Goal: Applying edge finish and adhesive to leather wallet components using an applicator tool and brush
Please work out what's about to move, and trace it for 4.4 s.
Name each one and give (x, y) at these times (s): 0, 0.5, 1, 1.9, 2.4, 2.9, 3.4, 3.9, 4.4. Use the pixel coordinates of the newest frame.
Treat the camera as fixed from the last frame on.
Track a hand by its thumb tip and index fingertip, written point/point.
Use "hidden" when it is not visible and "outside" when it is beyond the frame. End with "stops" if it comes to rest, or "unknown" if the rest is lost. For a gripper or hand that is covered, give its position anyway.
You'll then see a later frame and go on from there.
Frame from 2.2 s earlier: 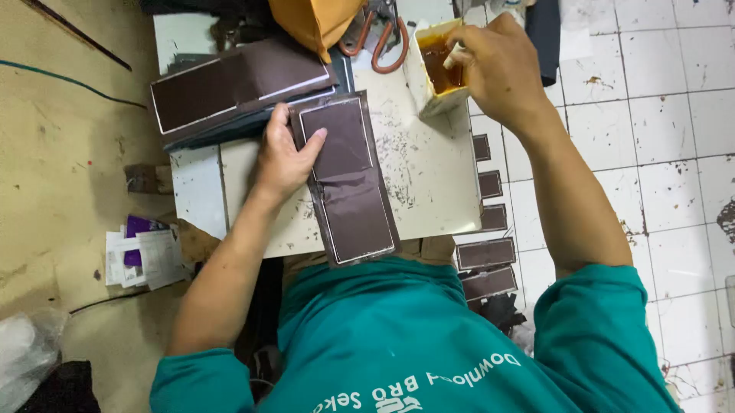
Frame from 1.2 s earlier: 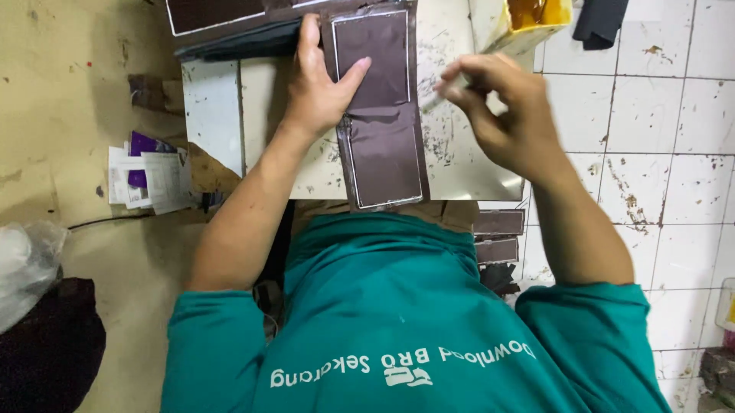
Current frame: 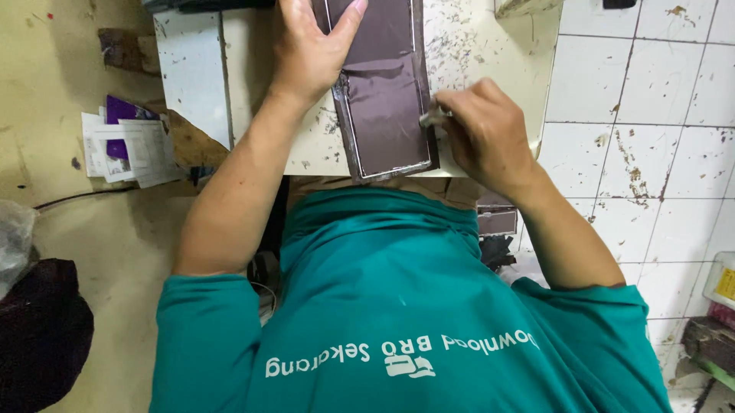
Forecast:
brown leather wallet panel with white outline: hidden hidden hidden (357, 80) (386, 128) (631, 79) outside (531, 25) (531, 25)
small white glue applicator stick: (434, 116) (437, 161) (518, 80) (462, 5) stops
right hand: (435, 113)/(435, 103) (449, 167)/(439, 159) (531, 87)/(542, 80) (452, 101)/(465, 58) (504, 202)/(487, 195) (733, 108)/outside (618, 6)/outside (479, 71)/(481, 67) (570, 38)/(554, 53)

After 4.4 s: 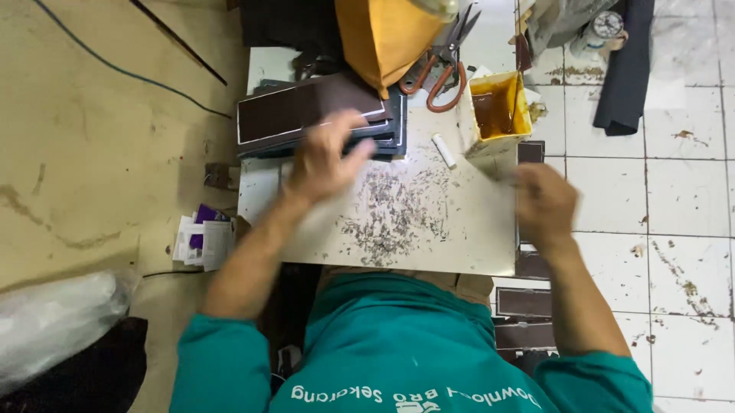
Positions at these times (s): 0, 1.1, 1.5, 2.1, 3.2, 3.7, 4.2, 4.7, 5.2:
small white glue applicator stick: (443, 150) (455, 160) (499, 136) (513, 101) (531, 169) (430, 176) (420, 173) (421, 176) (424, 199)
brown leather wallet panel with white outline: (301, 111) (317, 104) (299, 113) (335, 232) (354, 235) (348, 219) stops
left hand: (368, 143)/(366, 122) (335, 127)/(316, 67) (327, 111)/(295, 62) (333, 227)/(353, 192) (364, 233)/(383, 214) (385, 214)/(362, 180) stops
right hand: (519, 170)/(512, 179) (443, 167)/(436, 151) (490, 144)/(506, 124) (514, 103)/(516, 89) (535, 167)/(531, 143) (431, 178)/(427, 169) (420, 170)/(418, 165) (421, 174)/(421, 165) (427, 198)/(423, 187)

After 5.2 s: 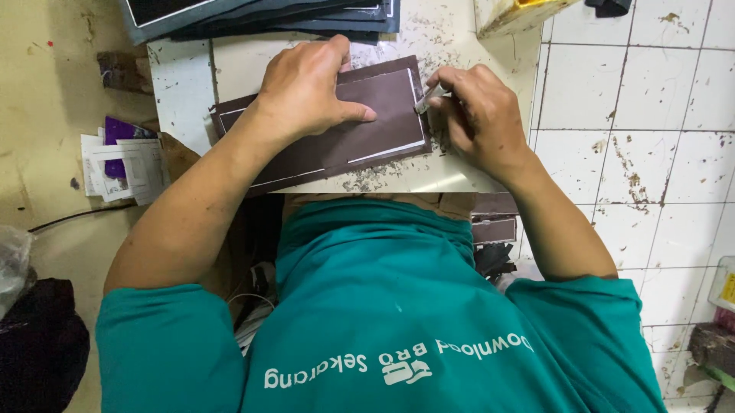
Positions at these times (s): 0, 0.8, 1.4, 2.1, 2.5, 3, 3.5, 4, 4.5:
small white glue applicator stick: (430, 98) (500, 113) (433, 107) (512, 111) outside outside (418, 51) (417, 33) (420, 102)
brown leather wallet panel with white outline: (324, 128) (323, 126) (326, 125) (325, 124) (367, 156) (373, 145) (377, 148) (377, 147) (378, 141)
left hand: (374, 119)/(337, 69) (375, 116)/(338, 67) (382, 123)/(342, 66) (381, 121)/(344, 64) (374, 155)/(358, 110) (355, 94)/(341, 57) (365, 97)/(322, 84) (362, 97)/(320, 84) (365, 90)/(352, 56)
right hand: (436, 96)/(432, 81) (508, 118)/(507, 104) (437, 111)/(436, 96) (530, 120)/(519, 105) outside outside (424, 51)/(422, 38) (422, 29)/(420, 18) (421, 99)/(423, 85)

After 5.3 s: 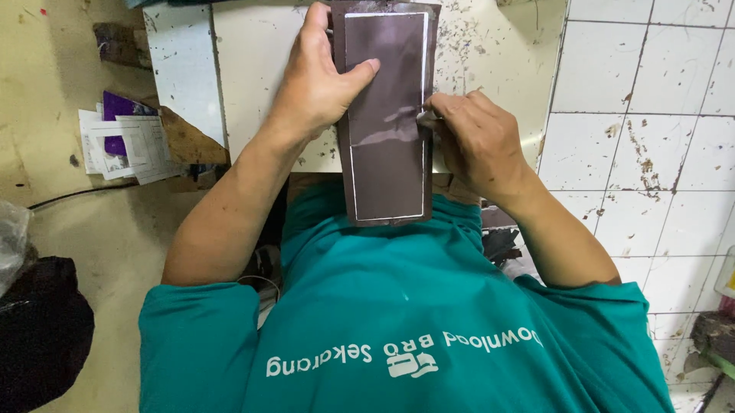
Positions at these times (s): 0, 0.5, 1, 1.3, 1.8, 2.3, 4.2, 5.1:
small white glue applicator stick: (428, 116) (428, 120) (441, 122) (455, 132) outside outside (454, 143) outside
brown leather wallet panel with white outline: (385, 115) (386, 115) (387, 115) (388, 115) (384, 47) (378, 40) (376, 57) (333, 113)
left hand: (377, 56)/(357, 8) (378, 57)/outside (379, 57)/(356, 23) (381, 54)/(347, 28) outside outside outside (244, 122)/(174, 67)
right hand: (434, 115)/(429, 105) (445, 115)/(431, 110) (442, 127)/(445, 114) (453, 150)/(451, 123) outside outside (465, 141)/(459, 124) outside

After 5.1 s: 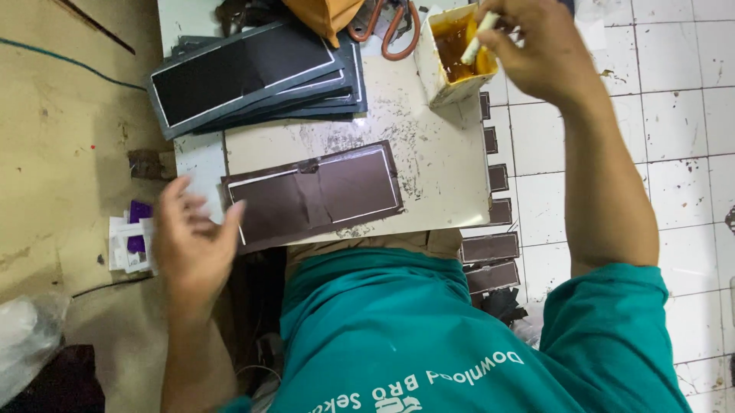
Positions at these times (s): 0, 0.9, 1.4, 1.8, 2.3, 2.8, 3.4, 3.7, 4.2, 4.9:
small white glue applicator stick: (479, 38) (388, 141) (396, 177) (398, 200) (469, 146) (461, 34) (415, 127) (376, 107) (372, 111) (384, 172)
brown leather wallet panel with white outline: (314, 196) (314, 195) (314, 193) (313, 192) (311, 198) (348, 191) (351, 190) stops
left hand: (247, 210)/(197, 178) (369, 196)/(345, 142) (369, 196)/(344, 144) (369, 194)/(347, 140) (362, 192)/(348, 160) (346, 155)/(339, 115) (336, 138)/(301, 133) (345, 151)/(308, 143) stops
right hand: (479, 37)/(477, 33) (392, 140)/(389, 130) (414, 180)/(399, 164) (406, 201)/(401, 192) (493, 145)/(480, 139) (469, 35)/(455, 28) (417, 130)/(407, 118) (378, 105)/(373, 99) (376, 109)/(372, 100) (392, 174)/(383, 160)

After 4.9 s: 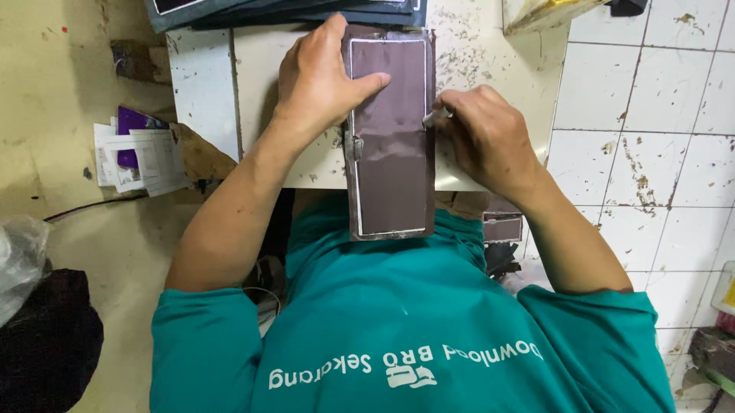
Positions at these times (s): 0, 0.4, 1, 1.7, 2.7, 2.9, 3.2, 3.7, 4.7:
small white glue applicator stick: (436, 115) (455, 138) outside (542, 89) (441, 82) (440, 105) (439, 132) (553, 83) (554, 86)
brown leather wallet panel with white outline: (390, 135) (390, 134) (389, 143) (393, 142) (392, 137) (393, 136) (393, 134) (393, 135) (387, 86)
left hand: (387, 76)/(340, 53) (388, 75)/(341, 52) (387, 80)/(335, 59) (390, 79)/(341, 56) (391, 78)/(342, 55) (391, 79)/(341, 54) (391, 78)/(354, 32) (387, 73)/(360, 41) (374, 33)/outside
right hand: (446, 119)/(439, 100) (474, 143)/(453, 126) outside (552, 74)/(541, 49) (445, 80)/(446, 65) (444, 103)/(445, 89) (445, 132)/(437, 116) (576, 81)/(574, 67) (567, 73)/(566, 56)

